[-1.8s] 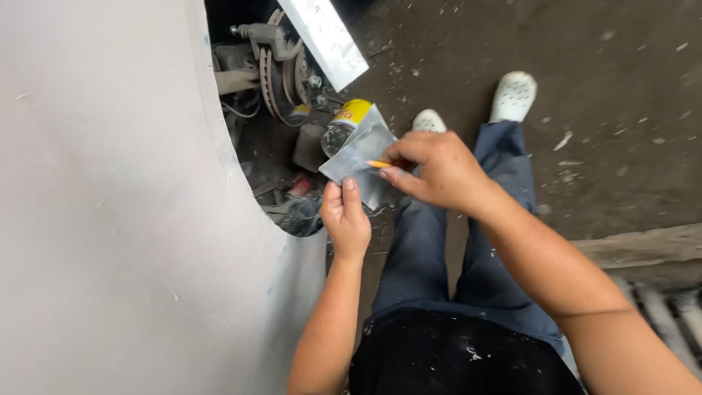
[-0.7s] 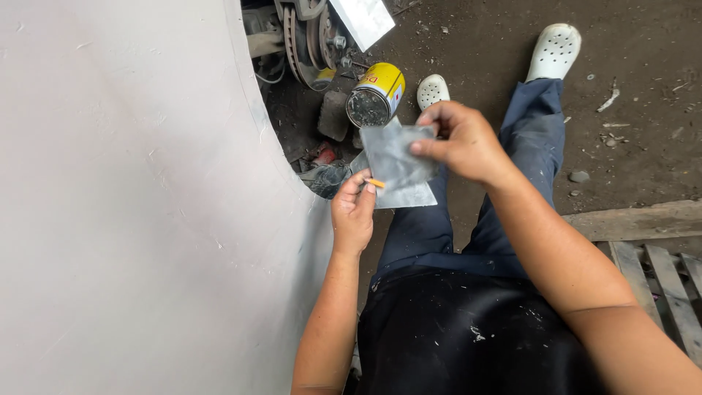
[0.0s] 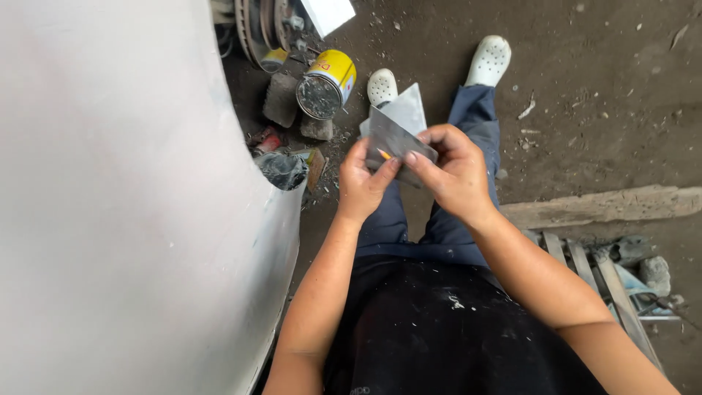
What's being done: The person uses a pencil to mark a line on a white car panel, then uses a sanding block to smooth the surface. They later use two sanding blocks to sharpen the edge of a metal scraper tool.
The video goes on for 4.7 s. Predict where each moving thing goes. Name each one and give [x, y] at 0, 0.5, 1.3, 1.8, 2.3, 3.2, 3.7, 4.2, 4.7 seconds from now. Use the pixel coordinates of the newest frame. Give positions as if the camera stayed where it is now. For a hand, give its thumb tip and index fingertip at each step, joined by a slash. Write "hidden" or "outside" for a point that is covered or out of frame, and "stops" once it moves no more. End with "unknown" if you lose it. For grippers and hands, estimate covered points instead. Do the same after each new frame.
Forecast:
dark gray metal scraper: [397, 145] [345, 179] [268, 169] [264, 166] [267, 159] [251, 135] [255, 129] [232, 53] [222, 11]
light gray metal scraper: [404, 111] [360, 134] [340, 193] [345, 193] [345, 186] [349, 187] [347, 185] [347, 169] [341, 218]
left hand: [398, 162]/[387, 140] [337, 157]/[344, 150] [326, 203]/[322, 198] [330, 205]/[325, 200] [327, 200]/[316, 186] [332, 203]/[329, 205] [331, 202]/[327, 199] [327, 198]/[328, 194] [331, 199]/[334, 196]
right hand: [411, 157]/[418, 144] [352, 194]/[341, 162] [264, 176]/[251, 147] [263, 175]/[247, 147] [268, 169]/[249, 140] [255, 150]/[237, 117] [252, 135]/[236, 97] [236, 79]/[221, 24] [223, 49]/outside

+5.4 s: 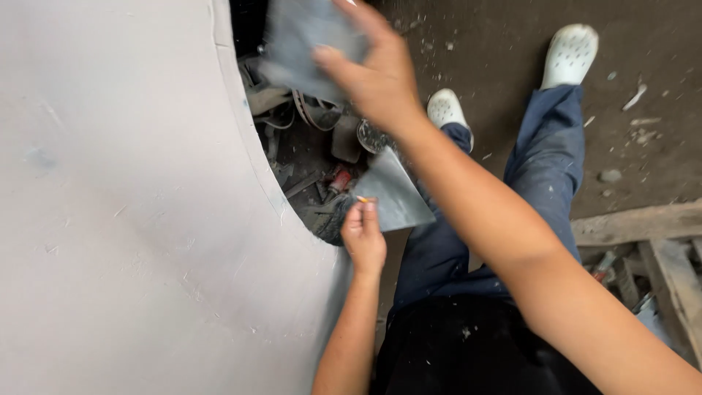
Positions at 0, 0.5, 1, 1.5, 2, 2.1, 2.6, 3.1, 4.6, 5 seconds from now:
short yellow pencil: [362, 200] [350, 153] [358, 190] [359, 193] [366, 180] [366, 178] [341, 163] [382, 181] outside outside
dark gray metal scraper: [309, 46] [396, 144] [256, 10] [255, 25] [264, 67] [261, 9] [387, 153] hidden [433, 302] [431, 302]
light gray metal scraper: [392, 194] [359, 112] [382, 177] [380, 181] [389, 170] [388, 168] [346, 129] [387, 142] [421, 255] [419, 256]
left hand: [371, 203]/[376, 200] [357, 155]/[366, 142] [363, 191]/[368, 184] [363, 197]/[368, 190] [372, 184]/[376, 179] [371, 182]/[375, 177] [348, 165]/[356, 151] [389, 180]/[389, 166] [411, 257]/[409, 254] [410, 258]/[409, 255]
right hand: [317, 65]/[329, 6] [402, 138]/[394, 92] outside [235, 25]/outside [264, 85]/[243, 8] [262, 62]/outside [378, 132]/[366, 107] [398, 200]/[385, 182] outside outside

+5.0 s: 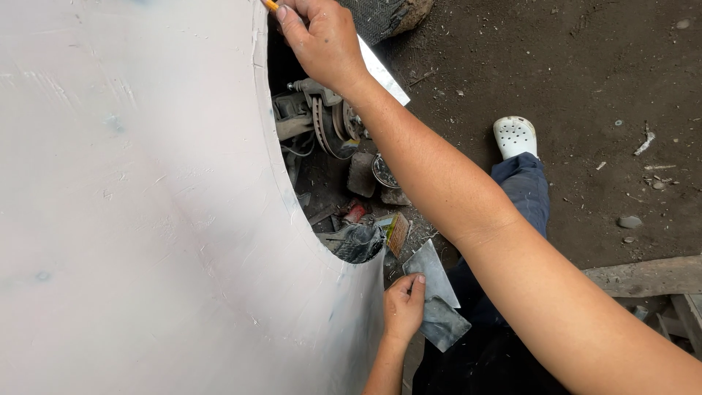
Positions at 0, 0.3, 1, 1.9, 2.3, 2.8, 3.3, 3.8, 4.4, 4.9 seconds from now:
short yellow pencil: [271, 5] [266, 12] [397, 179] [394, 188] [288, 9] [275, 5] [274, 3] [273, 10] [269, 25] [267, 47]
dark gray metal scraper: [443, 325] [443, 323] [426, 271] [422, 274] [435, 336] [432, 335] [433, 334] [434, 336] stops
light gray metal scraper: [431, 275] [431, 274] [408, 222] [388, 214] [416, 278] [413, 280] [414, 279] [414, 281] stops
left hand: [422, 276]/[421, 275] [422, 276]/[421, 274] [392, 236]/[393, 229] [381, 233]/[382, 224] [406, 289]/[406, 283] [404, 290]/[403, 284] [406, 290]/[404, 284] [408, 292]/[407, 286] stops
right hand: [280, 8]/[279, 16] [279, 12]/[276, 22] [404, 181]/[401, 176] [394, 196]/[387, 186] [293, 21]/[285, 24] [281, 8]/[275, 17] [282, 5]/[279, 14] [277, 15]/[277, 22] [277, 32]/[274, 37] [275, 53]/[271, 51]

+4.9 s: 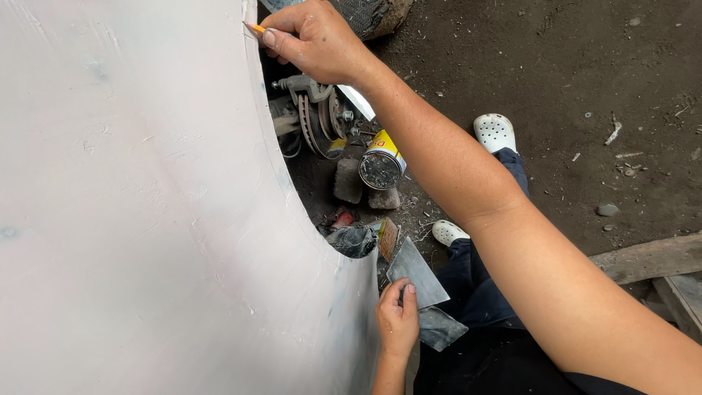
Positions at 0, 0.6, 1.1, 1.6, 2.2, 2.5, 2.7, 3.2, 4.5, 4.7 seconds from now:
short yellow pencil: [256, 29] [259, 43] [262, 59] [266, 50] [260, 54] [259, 63] [262, 72] [268, 103] [290, 175] [295, 183]
dark gray metal scraper: [441, 328] [449, 327] [449, 332] [449, 333] [453, 333] [453, 335] [454, 337] [455, 343] [458, 359] [458, 362]
light gray metal scraper: [416, 274] [421, 274] [421, 279] [422, 281] [425, 281] [425, 283] [426, 285] [429, 291] [433, 310] [433, 313]
left hand: [411, 285]/[408, 280] [417, 285]/[413, 279] [418, 290]/[414, 285] [418, 292]/[414, 286] [421, 292]/[417, 286] [422, 294]/[418, 288] [423, 296]/[419, 289] [425, 302]/[420, 295] [431, 320]/[426, 313] [432, 323]/[427, 315]
right hand: [264, 34]/[259, 34] [266, 49]/[261, 50] [268, 66]/[264, 64] [270, 58]/[264, 55] [268, 62]/[260, 54] [269, 70]/[261, 64] [271, 78]/[264, 74] [277, 107]/[271, 101] [301, 174]/[294, 172] [305, 183]/[297, 181]

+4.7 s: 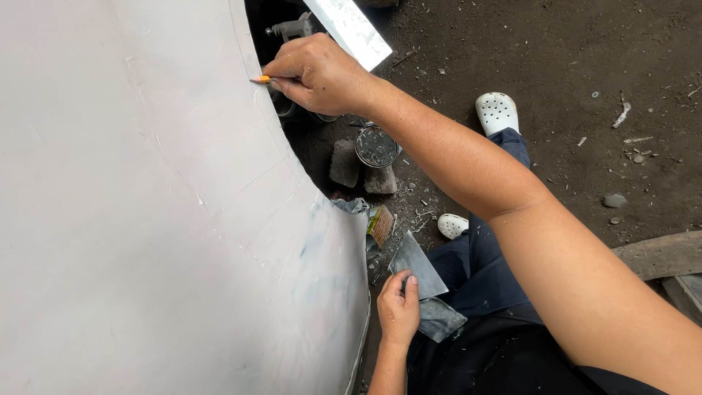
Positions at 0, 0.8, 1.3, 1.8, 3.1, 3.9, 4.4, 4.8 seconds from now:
short yellow pencil: [263, 79] [283, 131] [297, 157] [308, 177] [338, 215] [348, 176] [349, 168] [349, 162]
dark gray metal scraper: [440, 319] [443, 331] [445, 336] [447, 341] [451, 346] [464, 275] [467, 225] [473, 222]
light gray metal scraper: [416, 268] [420, 280] [422, 286] [424, 290] [428, 296] [435, 240] [433, 206] [437, 205]
left hand: [414, 277]/[409, 271] [418, 290]/[414, 284] [420, 296]/[416, 289] [423, 301]/[419, 294] [426, 306]/[423, 300] [435, 247]/[431, 242] [440, 213]/[434, 210] [444, 211]/[438, 207]
right hand: [274, 81]/[266, 77] [293, 134]/[285, 130] [309, 159]/[297, 155] [318, 180]/[307, 175] [349, 213]/[341, 210] [354, 175]/[347, 173] unknown

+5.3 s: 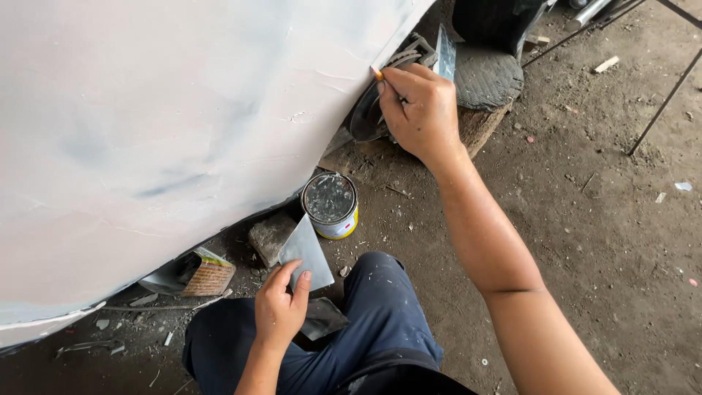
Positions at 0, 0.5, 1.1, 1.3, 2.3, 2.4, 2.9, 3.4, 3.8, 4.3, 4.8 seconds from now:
short yellow pencil: [377, 75] [366, 94] [350, 116] [342, 125] [313, 240] [334, 184] [342, 121] [334, 133] [342, 121] [328, 141] [318, 160]
dark gray metal scraper: [322, 318] [312, 296] [309, 309] [309, 313] [325, 315] [323, 320] [320, 325] stops
light gray metal scraper: [306, 255] [297, 230] [291, 247] [290, 250] [312, 256] [307, 260] [301, 264] stops
left hand: [308, 272]/[300, 261] [301, 254]/[291, 243] [298, 268]/[288, 258] [298, 272]/[287, 261] [307, 268]/[306, 260] [306, 271]/[303, 265] [301, 277]/[296, 269] stops
right hand: [385, 77]/[381, 74] [372, 98]/[368, 92] [356, 121]/[353, 113] [350, 129]/[346, 123] [324, 242]/[319, 233] [340, 191]/[335, 186] [351, 125]/[348, 118] [342, 135]/[339, 127] [350, 124]/[347, 115] [335, 143]/[333, 137] [323, 163]/[321, 156]

